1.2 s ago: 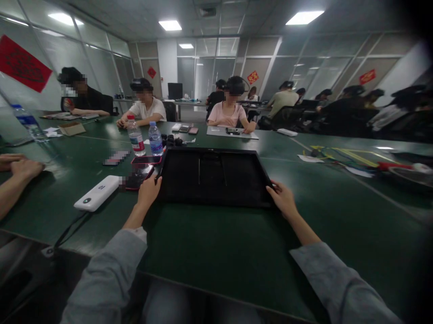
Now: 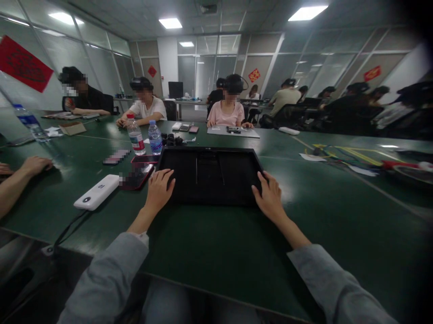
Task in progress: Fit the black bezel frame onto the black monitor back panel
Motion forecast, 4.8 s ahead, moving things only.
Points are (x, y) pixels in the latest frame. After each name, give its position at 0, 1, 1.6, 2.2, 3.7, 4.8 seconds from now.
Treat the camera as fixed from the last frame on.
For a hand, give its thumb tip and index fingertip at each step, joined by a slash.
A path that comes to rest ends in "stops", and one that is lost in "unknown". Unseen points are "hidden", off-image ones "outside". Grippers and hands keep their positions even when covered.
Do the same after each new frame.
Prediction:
left hand: (217, 178)/(218, 169) (225, 186)/(228, 180) (224, 186)/(228, 181) (224, 186)/(228, 181) (202, 177)/(200, 169) (201, 176)/(199, 172)
right hand: (301, 186)/(304, 171) (293, 190)/(287, 182) (293, 190)/(287, 182) (293, 190)/(287, 182) (316, 186)/(315, 178) (316, 187)/(315, 179)

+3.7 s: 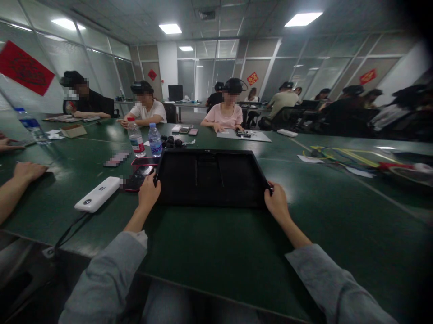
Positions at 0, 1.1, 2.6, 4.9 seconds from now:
right hand: (314, 188)/(313, 180) (314, 188)/(313, 181) (314, 195)/(316, 189) unknown

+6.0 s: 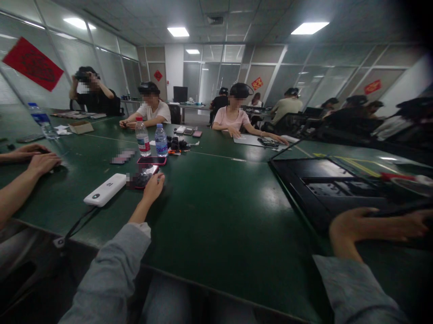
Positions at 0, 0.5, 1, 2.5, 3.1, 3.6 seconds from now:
black bezel frame: (352, 171) (273, 158) (233, 166) (216, 180) stops
left hand: (207, 175)/(207, 172) (209, 174)/(208, 170) (215, 174)/(209, 164) (211, 179)/(209, 179) stops
right hand: (414, 214)/outside (346, 189)/(375, 175) (335, 180)/(349, 172) (313, 193)/(313, 190) (313, 192)/(312, 189) (316, 193)/(313, 185)

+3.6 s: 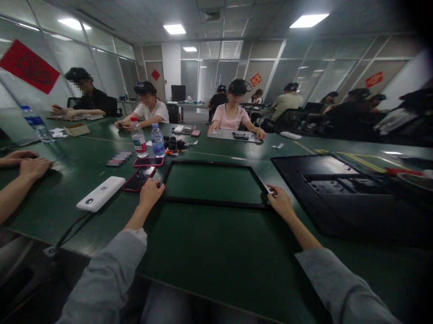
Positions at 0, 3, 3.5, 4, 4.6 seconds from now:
black bezel frame: (213, 183) (211, 185) (215, 171) (213, 152) (215, 161)
black monitor back panel: (345, 193) (345, 193) (293, 188) (261, 185) (210, 180)
left hand: (207, 183)/(206, 184) (222, 200)/(220, 194) (221, 189)/(218, 185) (218, 181)/(215, 178) (220, 186)/(215, 182)

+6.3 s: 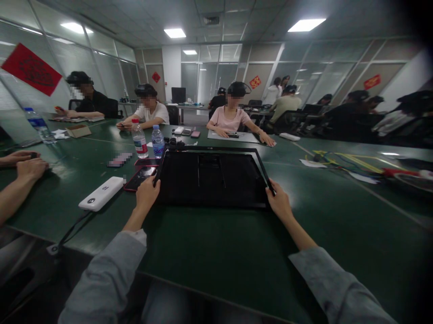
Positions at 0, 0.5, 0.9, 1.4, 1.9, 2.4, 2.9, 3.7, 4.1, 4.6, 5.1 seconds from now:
black bezel frame: (211, 176) (212, 177) (211, 177) (211, 178) (211, 177) (211, 177) (211, 176) (211, 177) (210, 177) (213, 181) (216, 184)
left hand: (203, 179)/(200, 175) (203, 181)/(200, 177) (204, 180)/(201, 177) (204, 180)/(202, 177) (204, 180)/(201, 177) (204, 180)/(201, 177) (204, 178)/(200, 173) (214, 178)/(210, 169) (207, 176)/(205, 173) (209, 176)/(207, 173) (210, 176)/(208, 175)

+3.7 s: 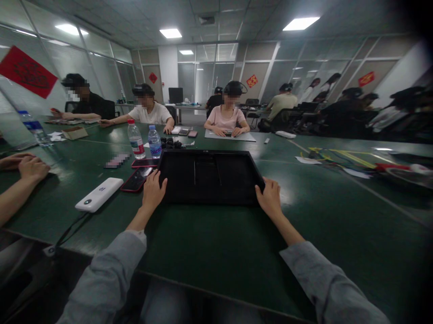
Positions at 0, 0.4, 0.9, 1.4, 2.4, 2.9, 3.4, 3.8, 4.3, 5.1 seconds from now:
black bezel frame: (208, 176) (207, 176) (210, 181) (212, 184) (301, 189) (355, 193) (354, 152) (270, 158) (230, 163) (210, 181)
black monitor back panel: (208, 178) (207, 178) (210, 182) (212, 185) (294, 191) (353, 195) stops
left hand: (210, 178)/(206, 169) (203, 176)/(202, 173) (206, 176)/(203, 173) (206, 176)/(205, 175) (204, 178)/(206, 176) (204, 179)/(206, 176) (204, 179)/(206, 176) (206, 176)/(206, 172) (209, 177)/(205, 169) (204, 179)/(204, 180)
right hand: (303, 185)/(309, 176) (308, 190)/(308, 181) (307, 187)/(310, 180) (312, 186)/(314, 177) unknown

